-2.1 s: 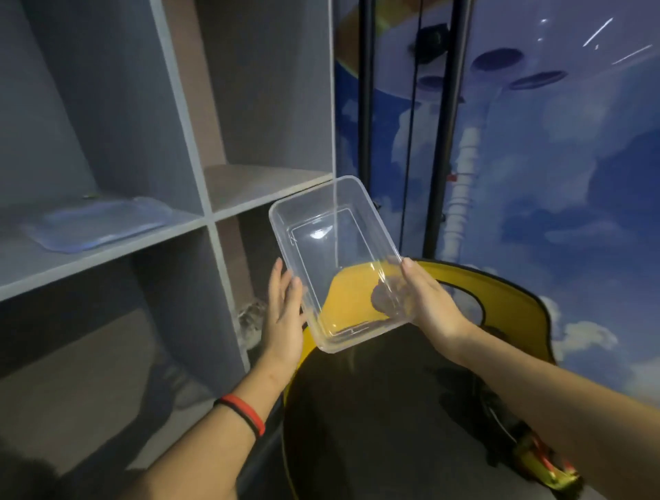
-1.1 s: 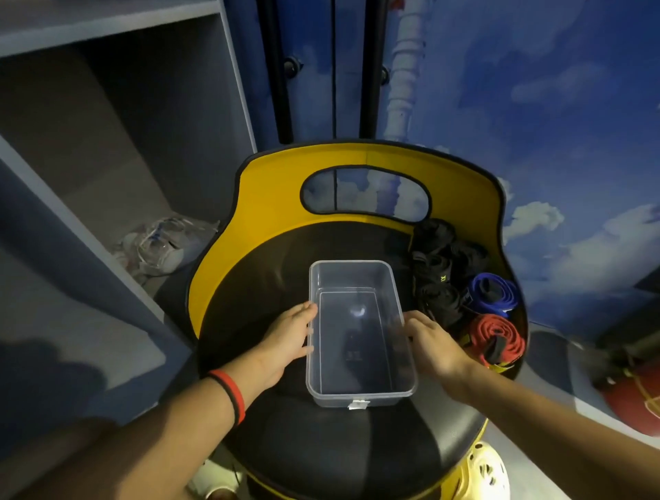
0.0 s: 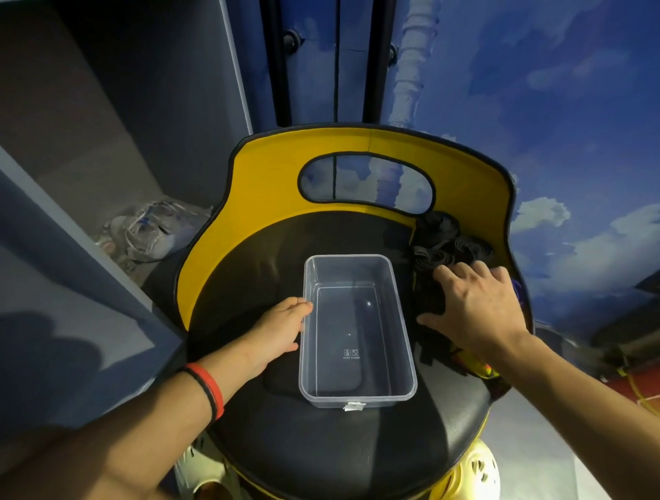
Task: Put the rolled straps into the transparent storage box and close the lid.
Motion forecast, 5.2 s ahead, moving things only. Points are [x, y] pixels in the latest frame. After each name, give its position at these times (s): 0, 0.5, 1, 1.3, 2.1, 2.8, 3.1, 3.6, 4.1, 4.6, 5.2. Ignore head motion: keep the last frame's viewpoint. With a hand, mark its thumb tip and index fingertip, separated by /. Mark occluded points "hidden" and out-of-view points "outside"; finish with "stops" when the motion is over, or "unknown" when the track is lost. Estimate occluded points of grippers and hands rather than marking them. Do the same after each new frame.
black rolled strap: [433, 297] [433, 295] [363, 259] [334, 275] [329, 278] [340, 280] stops
red and yellow rolled strap: [474, 361] [474, 361] [474, 361] [474, 361] [474, 361] [474, 361] [490, 348] [485, 348] [479, 345] [440, 278] [367, 282]
left hand: [306, 301]/[310, 297] [311, 302]/[303, 275] [307, 292]/[310, 257] [313, 287]/[315, 260] [330, 273]/[330, 261] [339, 287]/[341, 263] [339, 287]/[341, 266] [338, 289]/[340, 267] stops
right hand: [412, 313]/[434, 270] [420, 314]/[429, 266] [352, 272]/[362, 230] [328, 289]/[331, 255] [338, 301]/[337, 264] [407, 313]/[423, 286] [462, 352]/[459, 303] [468, 346]/[457, 309] [462, 349]/[445, 304] [403, 303]/[417, 240] [354, 307]/[373, 274]

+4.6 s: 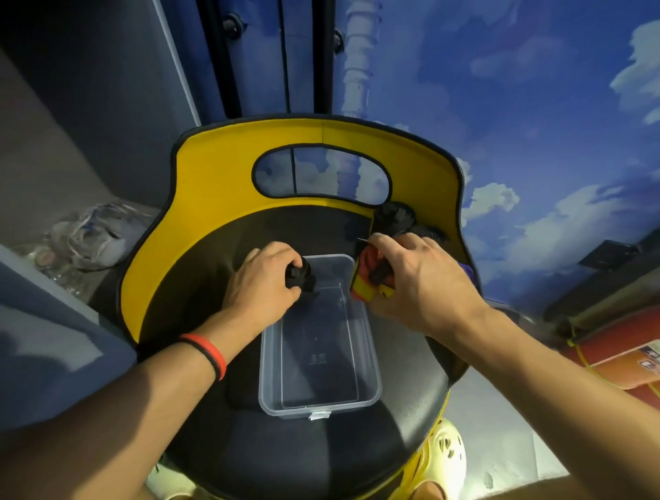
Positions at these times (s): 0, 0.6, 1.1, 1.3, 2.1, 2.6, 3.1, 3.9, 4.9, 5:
transparent storage box: [318, 337] [318, 337] [338, 337] [339, 337] [341, 340] [345, 340] [351, 338] stops
black rolled strap: [298, 276] [295, 281] [300, 281] [303, 281] [301, 279] [302, 281] [304, 280] [301, 292] [297, 297] [296, 297]
red and yellow rolled strap: [372, 274] [317, 283] [328, 303] [327, 291] [322, 283] [328, 283] [325, 280] [333, 276] [329, 281] [329, 281]
blue rolled strap: [468, 274] [468, 274] [468, 274] [468, 274] [468, 274] [468, 274] [468, 274] [468, 274] [436, 288] [433, 290]
left hand: [297, 286]/[299, 264] [297, 291]/[294, 267] [308, 295]/[308, 257] [309, 289]/[309, 261] [317, 293]/[307, 260] [319, 292]/[306, 255] [326, 296]/[308, 248] [310, 308]/[330, 266] [310, 313]/[326, 270] [310, 313]/[326, 270]
right hand: [356, 297]/[369, 232] [310, 304]/[330, 269] [309, 299]/[333, 261] [314, 318]/[331, 265] [306, 301]/[334, 261] [328, 306]/[328, 256] [318, 306]/[325, 257] [330, 301]/[335, 247] [444, 307]/[421, 262] [439, 308]/[419, 264]

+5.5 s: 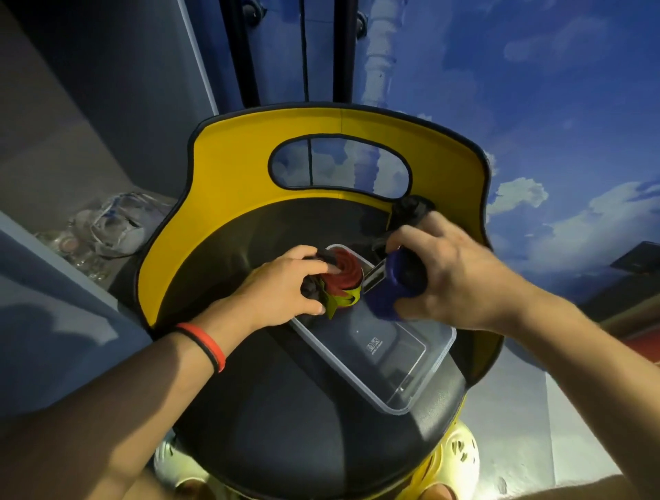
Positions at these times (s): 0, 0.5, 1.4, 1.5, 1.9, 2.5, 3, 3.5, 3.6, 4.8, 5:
transparent storage box: [366, 332] [366, 332] [366, 332] [366, 332] [366, 332] [353, 336] stops
red and yellow rolled strap: [342, 278] [342, 274] [343, 272] [342, 272] [343, 273] [318, 280] [317, 280] [318, 280] [317, 281] [316, 275] [315, 274]
blue rolled strap: [395, 281] [356, 335] [333, 325] [332, 325] [340, 330] [321, 330] [321, 331] [322, 332] [322, 331] [321, 334] [321, 337]
black rolled strap: [444, 241] [444, 241] [444, 241] [444, 241] [444, 241] [444, 241] [432, 245] [432, 254] [430, 254] [362, 302] [355, 301]
left hand: [325, 308]/[336, 264] [326, 307]/[341, 264] [319, 296]/[340, 268] [319, 299]/[341, 268] [342, 316]/[343, 266] [323, 321]/[319, 272] [322, 323]/[319, 274] [323, 323]/[319, 276] [323, 324]/[319, 277] [318, 324]/[332, 306] [322, 326]/[336, 306]
right hand: [390, 316]/[388, 251] [356, 351]/[348, 305] [321, 339]/[340, 298] [319, 333]/[341, 291] [348, 321]/[346, 300] [365, 277]/[379, 285] [429, 269]/[446, 233] [424, 272]/[449, 233] [421, 273]/[444, 238] [360, 321]/[354, 287] [350, 320]/[345, 284]

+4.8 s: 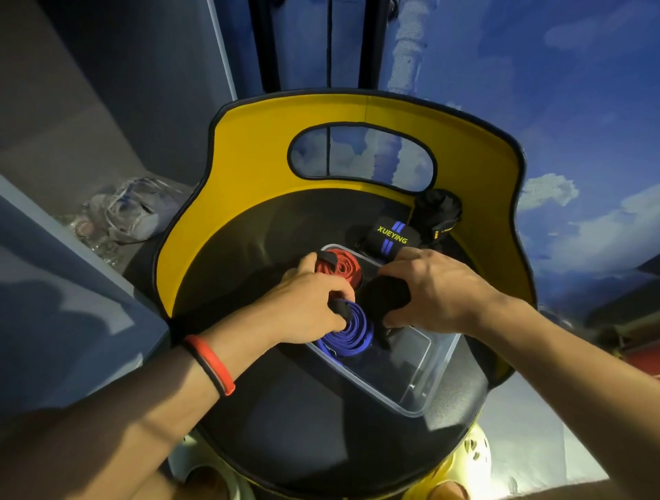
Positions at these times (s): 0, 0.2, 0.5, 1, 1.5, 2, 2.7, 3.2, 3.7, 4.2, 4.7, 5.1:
black rolled strap: [387, 298] [379, 296] [376, 299] [379, 295] [376, 289] stops
black XUEYING strap with blue stripes: [392, 238] [392, 238] [392, 238] [392, 238] [392, 238] [392, 238] [391, 245] [420, 243] [454, 237] [435, 341] [398, 353] [400, 357]
left hand: [341, 319]/[355, 301] [345, 322]/[359, 301] [346, 324]/[348, 294] [350, 329]/[354, 259] [358, 326]/[371, 275] stops
right hand: [384, 318]/[378, 282] [374, 316]/[368, 279] [378, 332]/[358, 268] [391, 312]/[397, 275] [391, 293]/[401, 274] [391, 259]/[401, 225] [383, 263]/[399, 231] [418, 276]/[411, 227] [456, 272]/[431, 213] [428, 316]/[406, 307] [395, 360]/[382, 320] [381, 386]/[372, 335]

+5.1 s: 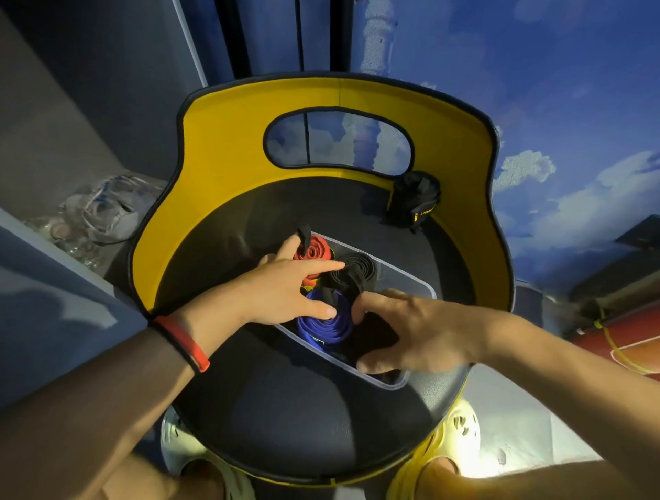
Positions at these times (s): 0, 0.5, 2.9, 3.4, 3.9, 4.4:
black XUEYING strap with blue stripes: [377, 338] [371, 343] [378, 348] [382, 353] stops
black strap with yellow logo: [414, 199] [414, 199] [405, 215] [405, 263] [400, 289] [392, 291]
left hand: [335, 311]/[346, 260] [335, 310]/[345, 260] [385, 336]/[395, 300] [384, 348]/[389, 331] [383, 347]/[376, 335] [379, 347]/[353, 332]
right hand: [358, 367]/[350, 319] [343, 361]/[371, 336] [397, 225]/[418, 179] [413, 286]/[408, 233] [393, 325]/[385, 254] [380, 317]/[383, 269]

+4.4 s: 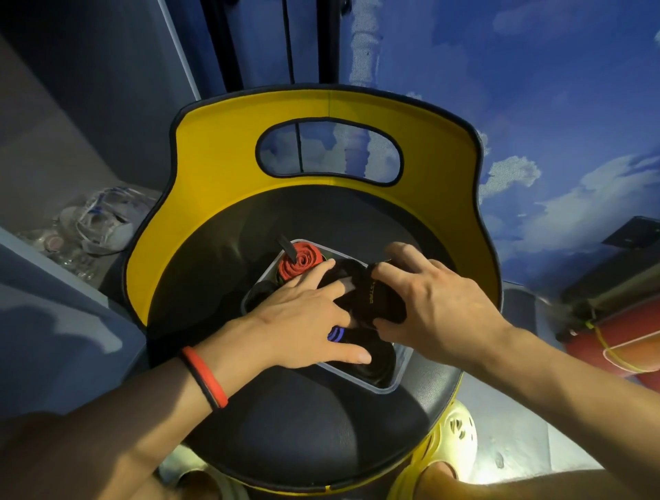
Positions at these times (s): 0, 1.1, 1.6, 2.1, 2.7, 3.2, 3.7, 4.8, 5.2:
clear lid with blue rim: hidden hidden hidden hidden hidden outside outside [196, 131] [286, 205]
left hand: [370, 352]/[345, 338] [372, 352]/[351, 334] [372, 352]/[356, 330] [323, 306]/[345, 271] [328, 296]/[339, 261] [207, 251]/[215, 238] outside outside/[14, 73] [210, 227]/[135, 131]
right hand: [371, 322]/[373, 275] [383, 297]/[392, 257] [382, 294]/[386, 257] [350, 327]/[352, 274] [344, 322]/[348, 268] [260, 261]/[257, 220] outside [164, 134]/[147, 116] [371, 225]/[365, 217]

